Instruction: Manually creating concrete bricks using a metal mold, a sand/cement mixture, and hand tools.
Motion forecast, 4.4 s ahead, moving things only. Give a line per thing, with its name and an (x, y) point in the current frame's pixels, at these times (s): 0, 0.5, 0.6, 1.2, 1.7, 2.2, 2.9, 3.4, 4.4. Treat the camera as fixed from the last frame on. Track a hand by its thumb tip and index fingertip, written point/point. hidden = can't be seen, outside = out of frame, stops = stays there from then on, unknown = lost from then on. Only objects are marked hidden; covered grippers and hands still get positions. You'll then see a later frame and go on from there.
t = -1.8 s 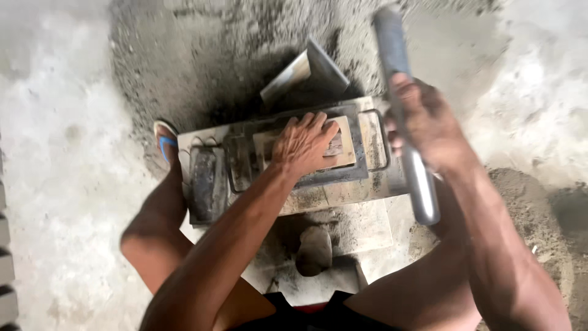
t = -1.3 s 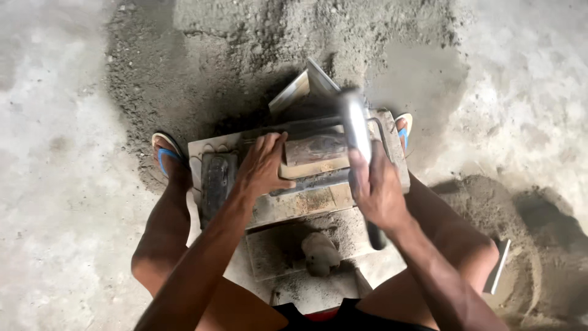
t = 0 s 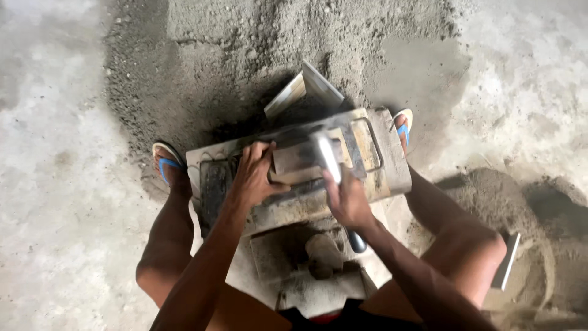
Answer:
grey metal pipe: (338, 191) (360, 211) (383, 202) (364, 146) (372, 141) stops
wooden press block with handle: (305, 156) (305, 158) (305, 153) (311, 148) (63, 311) outside hidden hidden hidden
flat metal scoop plate: (505, 261) (505, 261) (505, 261) (505, 261) (505, 261) (505, 261) (505, 261) (513, 232) (472, 283)
left hand: (287, 185)/(273, 144) (312, 177)/(285, 126) (326, 172)/(311, 131) (328, 157)/(321, 127) (142, 263)/(102, 247) (149, 272)/(127, 272) (343, 149)/(315, 125) (578, 246)/(562, 245) (562, 241)/(545, 245)
right hand: (325, 166)/(322, 183) (344, 170)/(336, 195) (365, 161)/(355, 169) (353, 148)/(340, 141) (135, 253)/(118, 240) (138, 290)/(116, 276) (394, 119)/(389, 108) (533, 251)/(519, 253) (463, 274)/(461, 282)

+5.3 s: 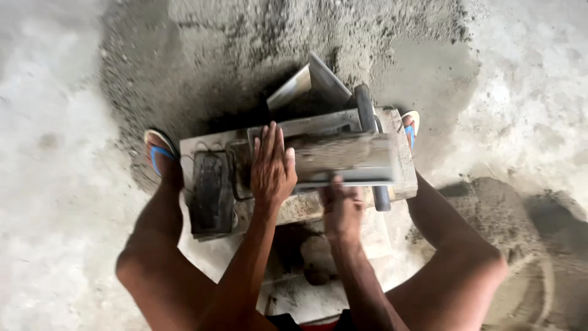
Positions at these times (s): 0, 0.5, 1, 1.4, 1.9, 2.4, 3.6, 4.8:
flat metal scoop plate: (342, 161) (293, 178) (341, 155) (381, 146) (388, 149) (381, 152) stops
left hand: (290, 150)/(281, 130) (238, 155)/(236, 131) (287, 154)/(280, 131) stops
right hand: (339, 179)/(343, 172) (310, 165)/(326, 147) (346, 150)/(370, 121) (389, 142)/(409, 137) (393, 142)/(412, 141) (385, 143)/(396, 153) (385, 145)/(397, 148) (383, 142)/(393, 145)

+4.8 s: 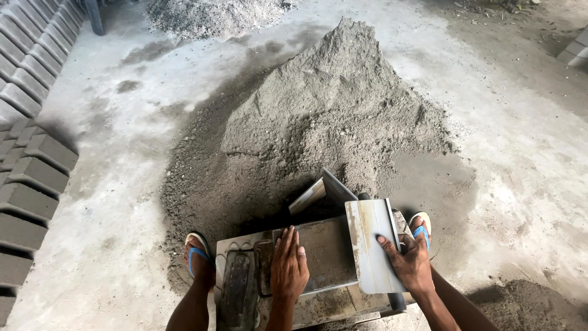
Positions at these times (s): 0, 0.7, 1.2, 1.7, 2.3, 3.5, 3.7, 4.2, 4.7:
flat metal scoop plate: (377, 246) (376, 246) (377, 248) (375, 247) (375, 248) (388, 248) (387, 249) (402, 258) (341, 228)
right hand: (383, 238)/(395, 241) (383, 239)/(395, 241) (383, 240)/(395, 244) (382, 240)/(396, 245) (381, 238)/(394, 241) (395, 244)/(399, 244) (392, 245)/(397, 246) (403, 256)/(420, 255) (349, 231)/(352, 215)

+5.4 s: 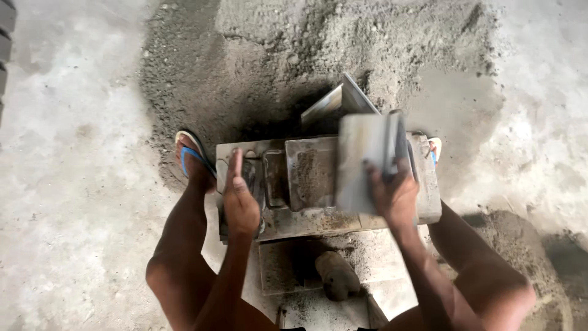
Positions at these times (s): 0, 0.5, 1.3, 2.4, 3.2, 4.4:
flat metal scoop plate: (369, 164) (386, 172) (390, 163) (373, 174) (539, 219) (529, 324)
left hand: (238, 176)/(242, 147) (311, 166)/(308, 144) (312, 166)/(308, 143) (315, 166)/(311, 144) (509, 188)/(530, 173) (478, 231)/(479, 194)
right hand: (358, 165)/(379, 164) (387, 171)/(409, 169) (399, 161)/(417, 152) (383, 169)/(408, 163) (565, 241)/(586, 231) (444, 204)/(429, 196)

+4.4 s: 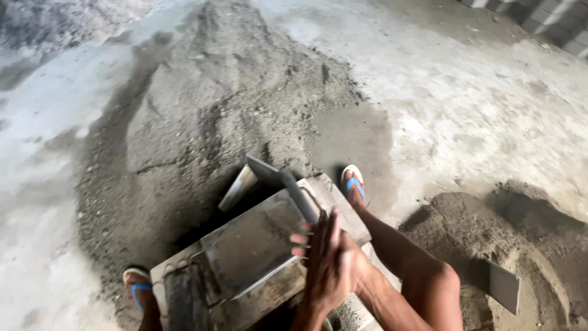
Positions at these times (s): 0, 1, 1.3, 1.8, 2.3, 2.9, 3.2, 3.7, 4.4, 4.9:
grey metal pipe: (302, 207) (302, 207) (302, 207) (310, 223) (314, 227) (294, 213) (277, 270) (287, 245) (283, 274) (291, 272)
dark metal press plate with handle: (187, 299) (183, 306) (169, 321) (253, 245) (257, 241) (254, 240) (248, 245) (251, 248) stops
left hand: (340, 240)/(332, 209) (194, 284)/(172, 309) (171, 303)/(141, 322) (270, 251)/(251, 239) (274, 247)/(256, 236) (283, 245)/(256, 230) (258, 270)/(230, 238) stops
right hand: (323, 228)/(310, 228) (213, 286)/(211, 280) (312, 230)/(310, 222) (323, 222)/(325, 230) (323, 251)/(332, 227) (281, 205)/(288, 200) (249, 253)/(262, 247) (259, 243)/(270, 249) (257, 257)/(272, 268) (263, 253)/(274, 274)

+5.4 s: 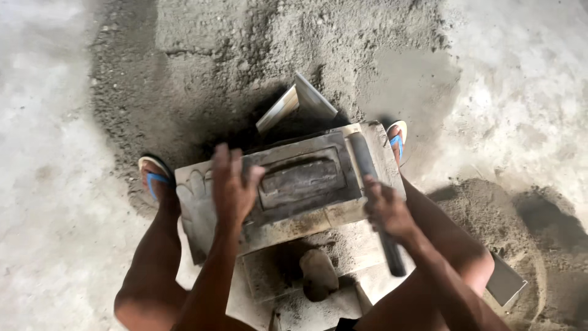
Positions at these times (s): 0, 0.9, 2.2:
grey metal pipe: (377, 204) (385, 174) (385, 174)
dark metal press plate with handle: (300, 180) (311, 217) outside
metal brick mold with side handles: (301, 182) (312, 216) (321, 281)
left hand: (265, 176)/(242, 156) (240, 236)/(251, 247) (261, 263)/(263, 276)
right hand: (368, 181)/(362, 193) (342, 146)/(341, 155) (377, 253)/(380, 254)

